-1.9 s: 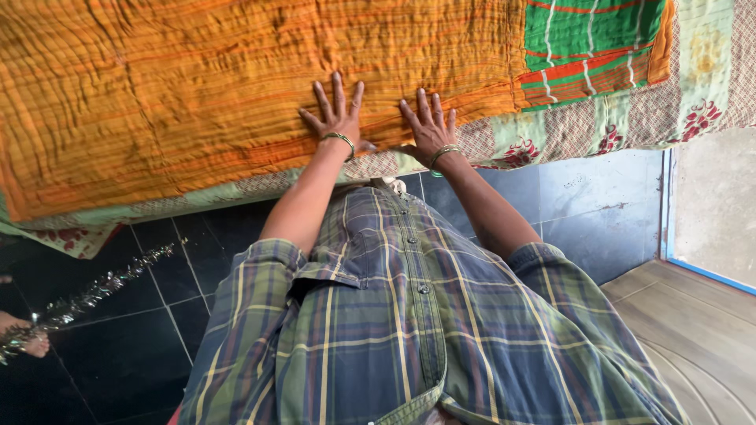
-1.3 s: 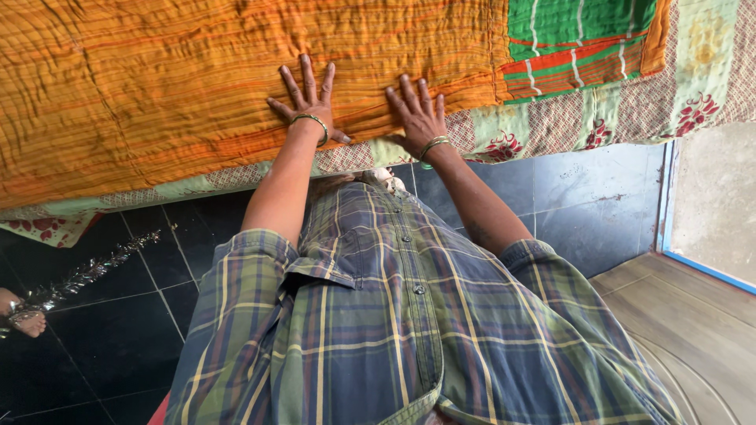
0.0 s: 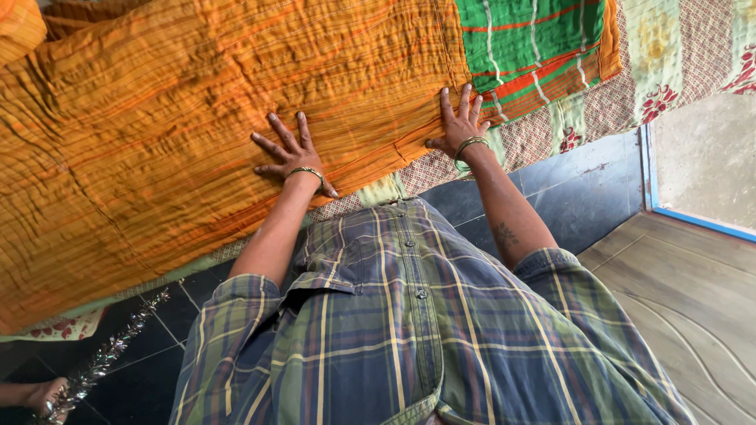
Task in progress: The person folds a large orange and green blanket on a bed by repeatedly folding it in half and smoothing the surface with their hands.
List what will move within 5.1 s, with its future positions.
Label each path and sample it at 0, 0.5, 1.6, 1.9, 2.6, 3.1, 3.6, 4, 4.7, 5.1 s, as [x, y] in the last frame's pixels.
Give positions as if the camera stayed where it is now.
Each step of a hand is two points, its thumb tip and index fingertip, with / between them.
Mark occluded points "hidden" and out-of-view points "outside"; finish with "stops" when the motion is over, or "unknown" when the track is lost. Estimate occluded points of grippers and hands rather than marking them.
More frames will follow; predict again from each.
orange and green quilted blanket: [272, 100] [272, 100] [335, 67] [344, 69] [341, 75] [342, 79] [342, 79] [351, 77] [342, 69] [348, 76]
left hand: [339, 193]/[297, 111] [341, 192]/[298, 111] [483, 133]/[435, 52] [480, 130]/[432, 49] [480, 130]/[434, 48] [422, 105]/[452, 40] [491, 144]/[494, 67] [492, 145]/[496, 68] [568, 91]/[534, 57] [552, 99]/[539, 56]
right hand: [425, 148]/[445, 88] [427, 147]/[445, 87] [580, 51]/[633, 18] [607, 39]/[624, 30] [596, 44]/[618, 36] [585, 52]/[623, 19] [535, 99]/[541, 65] [591, 58]/[629, 21] [544, 105]/[543, 84] [558, 113]/[548, 82]

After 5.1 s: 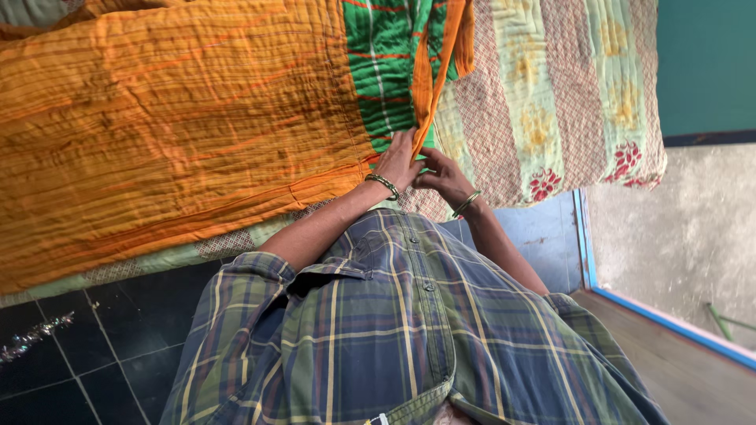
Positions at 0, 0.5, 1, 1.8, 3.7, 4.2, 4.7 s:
orange and green quilted blanket: [213, 118] [211, 122] [230, 119] [255, 107] [267, 104] [296, 57] [306, 51]
left hand: [421, 167]/[411, 128] [428, 177]/[426, 153] [461, 169]/[455, 141] [456, 176]/[450, 142] [540, 145]/[542, 126] [537, 94]/[540, 79] [564, 87]/[568, 74]
right hand: [417, 178]/[413, 151] [457, 159]/[456, 152] [479, 79]/[487, 62] [456, 46]/[448, 39] outside unknown

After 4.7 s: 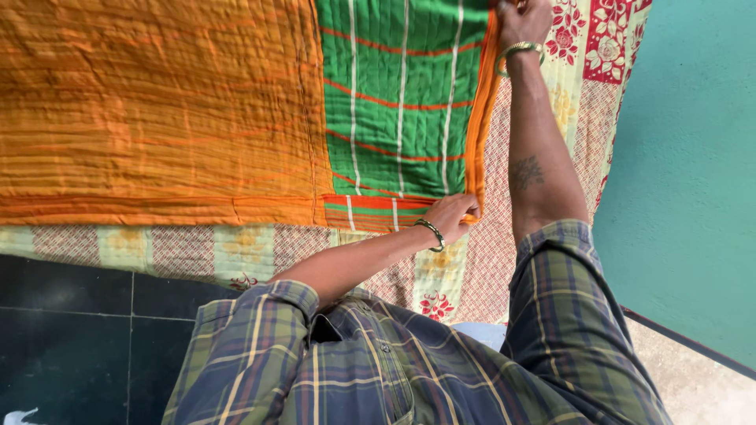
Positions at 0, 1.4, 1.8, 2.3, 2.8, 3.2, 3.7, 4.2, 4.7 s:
left hand: [466, 225]/[472, 214] [397, 203]/[395, 157] [388, 172]/[382, 136] [367, 176]/[368, 133] [357, 193]/[356, 151] [355, 205]/[353, 163] [356, 203]/[353, 162] [364, 197]/[356, 153] [370, 41]/[369, 27]
right hand: [504, 4]/[510, 10] [435, 116]/[464, 110] [435, 128]/[459, 129] [439, 156]/[451, 150] [429, 186]/[440, 172] [429, 193]/[441, 183] [431, 176]/[474, 162] [423, 117]/[462, 112] [423, 114]/[463, 103]

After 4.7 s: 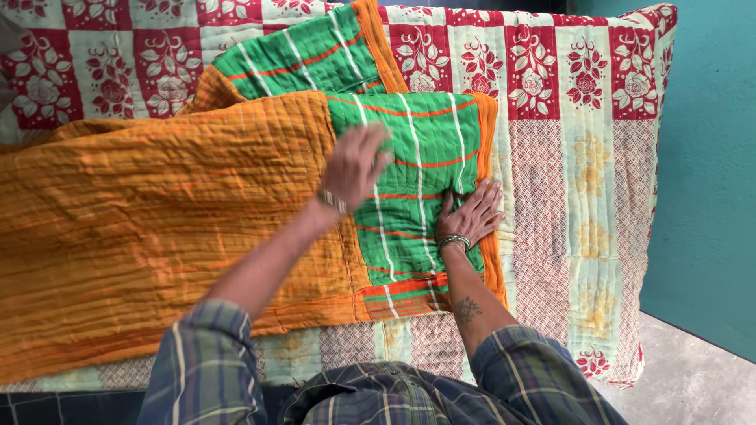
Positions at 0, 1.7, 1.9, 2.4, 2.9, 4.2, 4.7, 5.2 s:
orange and green quilted blanket: [224, 224] [278, 145] [293, 152] [247, 136] [230, 132] [258, 132] [250, 153] [259, 141]
left hand: [389, 155]/[385, 136] outside [399, 4]/outside [445, 39]/[443, 40] [418, 66]/[427, 38] [445, 107]/[446, 60] [463, 276]/[463, 231] [489, 298]/[508, 253]
right hand: [449, 193]/[490, 178] [430, 173]/[453, 139] [428, 174]/[438, 136] [430, 173]/[439, 139] [431, 172]/[439, 139] [431, 174]/[443, 141] [472, 141]/[470, 135] [461, 102]/[466, 99]

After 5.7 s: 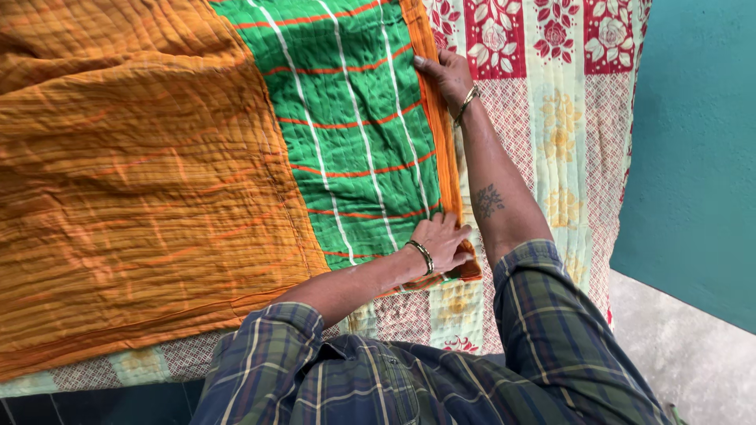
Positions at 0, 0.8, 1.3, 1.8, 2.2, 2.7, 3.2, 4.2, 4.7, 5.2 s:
orange and green quilted blanket: [189, 130] [239, 168] [284, 170] [259, 145] stops
left hand: [467, 259]/[462, 233] [532, 304]/[521, 269] [511, 288]/[523, 247] [373, 193]/[343, 152] [368, 203]/[343, 159] [332, 196]/[335, 166] [239, 187]/[211, 145] [232, 189]/[211, 147] stops
right hand: [417, 61]/[418, 58] [471, 64]/[486, 66] [548, 87]/[568, 96] [548, 83]/[578, 91] [339, 155]/[363, 117] [328, 153]/[353, 113] [321, 151]/[348, 111] [237, 168]/[261, 132] stops

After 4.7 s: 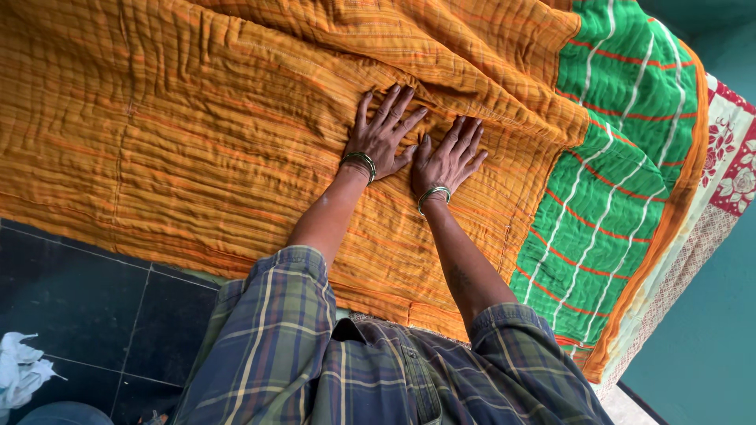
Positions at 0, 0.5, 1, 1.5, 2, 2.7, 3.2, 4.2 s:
left hand: [411, 149]/[424, 106] [408, 145]/[422, 104] [395, 144]/[412, 110] [205, 73]/[174, 10] [207, 71]/[171, 10] [203, 70]/[169, 9] [196, 78]/[169, 13] [84, 45]/outside
right hand: [426, 136]/[464, 115] [425, 134]/[463, 114] [413, 131]/[440, 115] [405, 129]/[432, 112] [404, 130]/[431, 114] [208, 84]/[232, 53] [203, 75]/[228, 46] [211, 81]/[233, 49]

